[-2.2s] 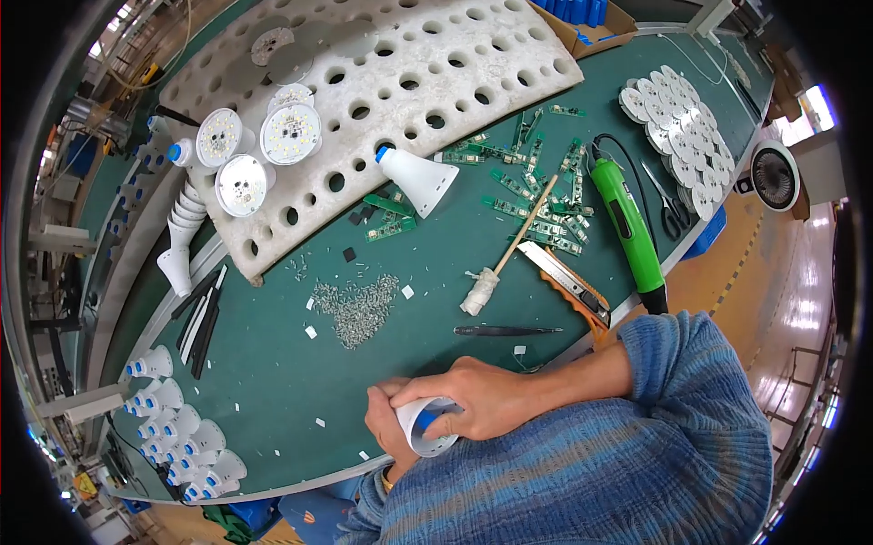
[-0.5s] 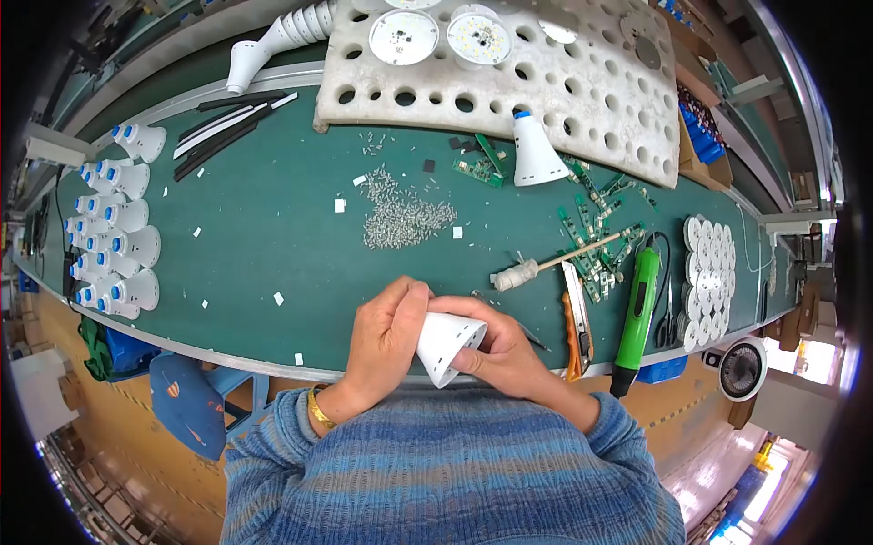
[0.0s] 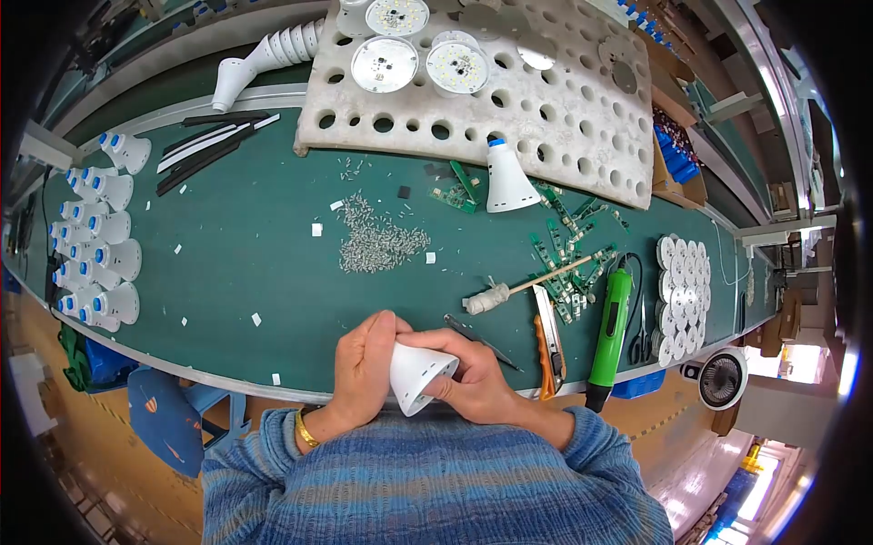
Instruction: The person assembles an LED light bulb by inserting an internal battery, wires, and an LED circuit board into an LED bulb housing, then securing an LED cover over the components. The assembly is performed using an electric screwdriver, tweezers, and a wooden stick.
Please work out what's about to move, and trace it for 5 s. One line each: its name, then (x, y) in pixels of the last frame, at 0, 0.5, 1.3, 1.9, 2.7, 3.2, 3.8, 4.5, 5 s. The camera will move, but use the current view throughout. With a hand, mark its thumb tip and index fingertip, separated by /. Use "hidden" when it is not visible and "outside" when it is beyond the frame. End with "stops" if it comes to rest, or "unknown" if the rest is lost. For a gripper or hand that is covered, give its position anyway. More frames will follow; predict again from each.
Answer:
white bulb housing with blue tip: (419, 375) (413, 376) (416, 368) (420, 376) (429, 337) (433, 393) (443, 415) (437, 400) (431, 372)
left hand: (386, 315)/(408, 338) (379, 318)/(402, 342) (388, 317)/(402, 336) (396, 316)/(403, 343) (360, 295)/(413, 317) (412, 385)/(409, 375) (425, 424)/(415, 385) (403, 385)/(430, 368) (379, 331)/(435, 348)
right hand: (418, 387)/(406, 336) (406, 392)/(398, 341) (412, 377)/(404, 338) (412, 379)/(408, 341) (458, 319)/(421, 318) (433, 401)/(407, 367) (440, 431)/(408, 390) (437, 398)/(412, 381) (454, 348)/(419, 357)

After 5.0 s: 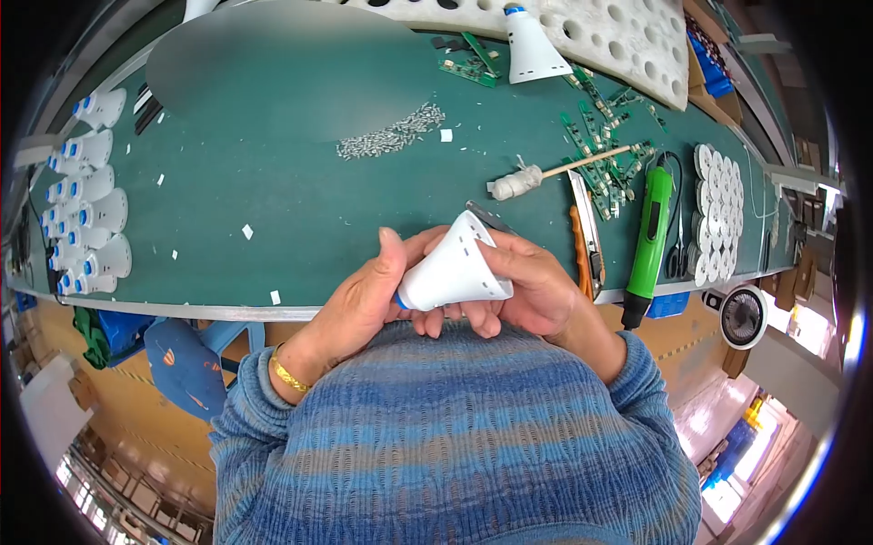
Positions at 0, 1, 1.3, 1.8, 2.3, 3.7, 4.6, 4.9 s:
white bulb housing with blue tip: (453, 270) (459, 268) (460, 312) (472, 333) (468, 332) (317, 145) (372, 212) (351, 198)
left hand: (383, 217)/(457, 242) (430, 235)/(466, 235) (455, 367)/(472, 249) (461, 395)/(480, 253) (462, 399)/(483, 249) (278, 158)/(343, 125) (415, 263)/(371, 164) (406, 244)/(333, 144)
right hand: (481, 237)/(437, 251) (481, 243)/(438, 255) (463, 312)/(430, 293) (476, 356)/(434, 307) (471, 356)/(427, 308) outside outside outside

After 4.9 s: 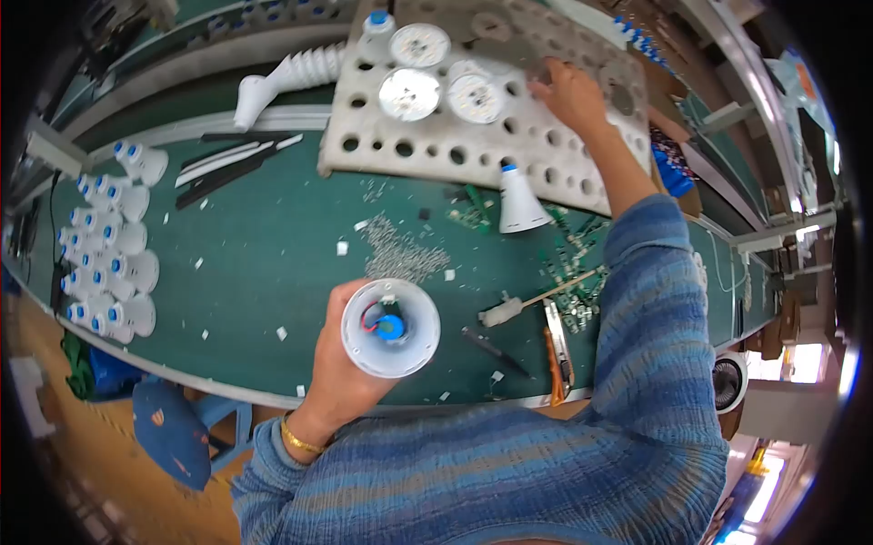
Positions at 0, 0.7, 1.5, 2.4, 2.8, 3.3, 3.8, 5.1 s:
white bulb housing with blue tip: (390, 328) (401, 338) (407, 367) (422, 372) (441, 367) (473, 361) stops
round LED circuit board: (540, 72) (516, 184) (457, 324) (452, 336) (458, 326) (493, 316) (501, 320) (502, 315)
left hand: (425, 361)/(381, 289) (433, 373)/(390, 297) (435, 404)/(384, 332) (434, 399)/(410, 350) (453, 395)/(438, 340) (478, 391)/(474, 332) (485, 399)/(481, 333) (477, 392)/(475, 332)
right hand: (535, 84)/(546, 65) (533, 172)/(518, 161) (478, 336)/(469, 327) (467, 350)/(478, 341) (475, 341)/(478, 328) (509, 332)/(512, 322) (515, 343)/(523, 334) (513, 334)/(520, 339)

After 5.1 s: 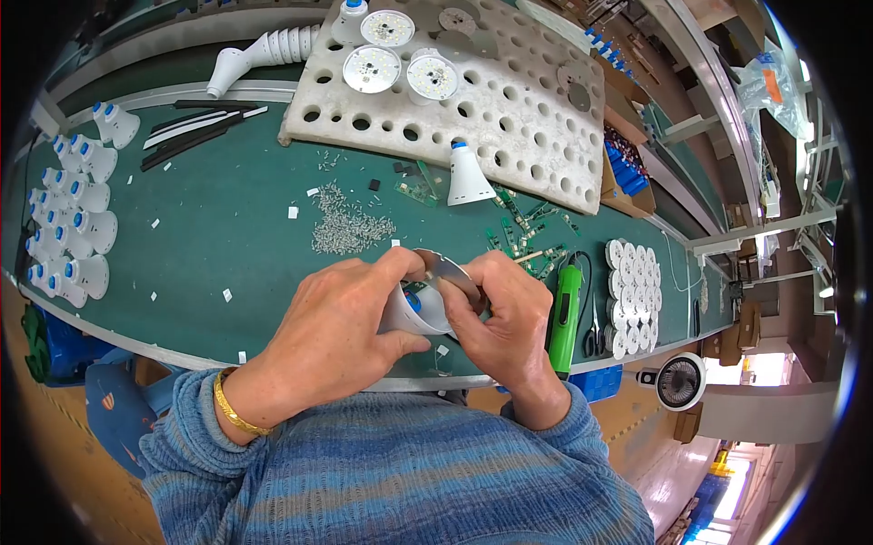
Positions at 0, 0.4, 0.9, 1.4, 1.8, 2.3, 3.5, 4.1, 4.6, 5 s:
white bulb housing with blue tip: (413, 308) (413, 305) (415, 307) (415, 311) (418, 313) (412, 312) (412, 313) (414, 328) stops
round LED circuit board: (445, 274) (445, 277) (441, 280) (442, 287) (440, 290) (427, 284) (414, 310) (414, 327) stops
left hand: (418, 343)/(415, 277) (415, 348)/(407, 256) (410, 355)/(409, 209) (413, 353)/(409, 217) (413, 354)/(412, 220) (405, 348)/(415, 238) (409, 356)/(419, 262) (407, 306)/(431, 279) (408, 309)/(428, 282) (402, 302)/(420, 279)
right hand: (454, 285)/(461, 286) (451, 287)/(459, 289) (449, 295)/(461, 292) (450, 300)/(459, 297) (450, 305)/(454, 296) (453, 322)/(447, 295) (446, 347)/(432, 312) (446, 363)/(434, 334) (439, 360)/(451, 311) (425, 309)/(431, 288)

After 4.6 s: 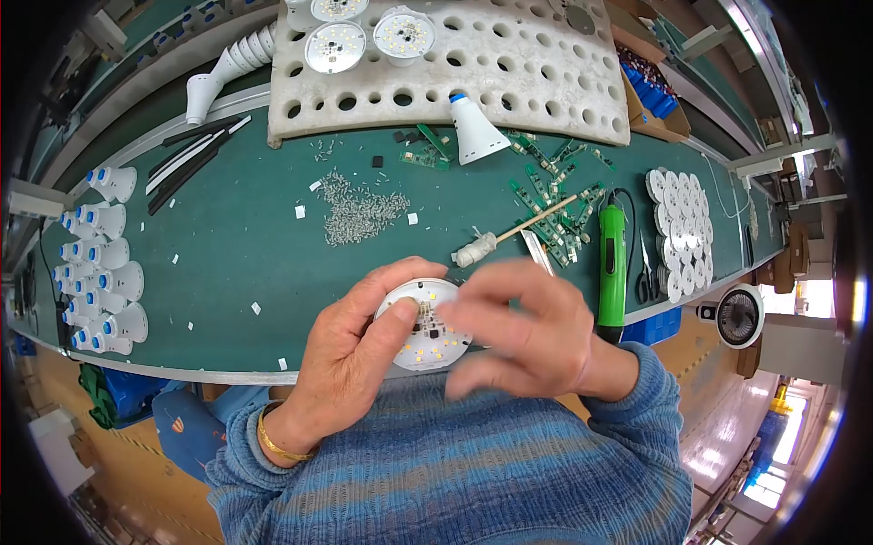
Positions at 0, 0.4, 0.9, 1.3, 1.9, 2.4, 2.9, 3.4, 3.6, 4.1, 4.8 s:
white bulb housing with blue tip: (423, 326) (424, 322) (422, 321) (422, 318) (418, 321) (415, 302) (418, 316) (415, 289) (410, 296) (394, 277) (391, 277)
round LED circuit board: (423, 324) (424, 319) (422, 320) (422, 317) (418, 318) (415, 299) (418, 314) (415, 287) (411, 293) (395, 275) hidden
left hand: (409, 305)/(431, 267) (402, 298)/(423, 264) (402, 296)/(426, 263) (402, 295)/(426, 264) (402, 293)/(423, 271) (395, 270)/(418, 253) (403, 285)/(424, 263) (388, 257)/(413, 246) (390, 263)/(413, 245) (370, 251)/(397, 235) (351, 257)/(389, 238)
right hand: (455, 353)/(453, 304) (432, 299)/(436, 273) (433, 296)/(438, 276) (428, 291)/(437, 275) (425, 288)/(432, 279) (423, 266)/(426, 258) (425, 286)/(434, 277) (424, 255)/(422, 248) (420, 264)/(418, 254) (442, 247)/(430, 249) (464, 287)/(446, 268)

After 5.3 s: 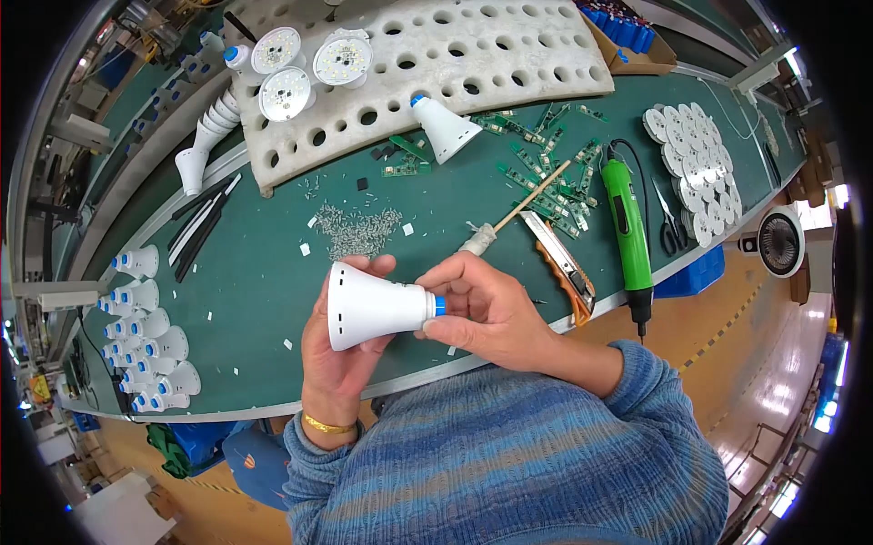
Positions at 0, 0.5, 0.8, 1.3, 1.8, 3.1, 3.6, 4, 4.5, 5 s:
white bulb housing with blue tip: (378, 307) (384, 293) (385, 307) (403, 310) (385, 347) (389, 333) (403, 341) stops
round LED circuit board: hidden (350, 288) (367, 301) (404, 307) (385, 345) (390, 330) (407, 338) stops
green electric screwdriver: (628, 232) (628, 232) (628, 232) (627, 228) (668, 214) (502, 152) (511, 182) stops
left hand: (322, 280)/(358, 254) (284, 295)/(377, 255) (410, 348)/(369, 267) (427, 340)/(392, 268) (409, 370)/(377, 308) (411, 346)/(379, 294) (426, 355)/(401, 296) (426, 356)/(397, 296) (424, 354)/(401, 292) (427, 353)/(403, 290)
right hand: (428, 328)/(422, 289) (425, 325)/(429, 283) (474, 295)/(482, 268) (621, 242)/(639, 210) (717, 198)/(697, 141) (587, 107)/(520, 50) (640, 144)/(523, 58) (644, 145)/(517, 57) (642, 166)/(517, 58) (634, 177)/(518, 60)

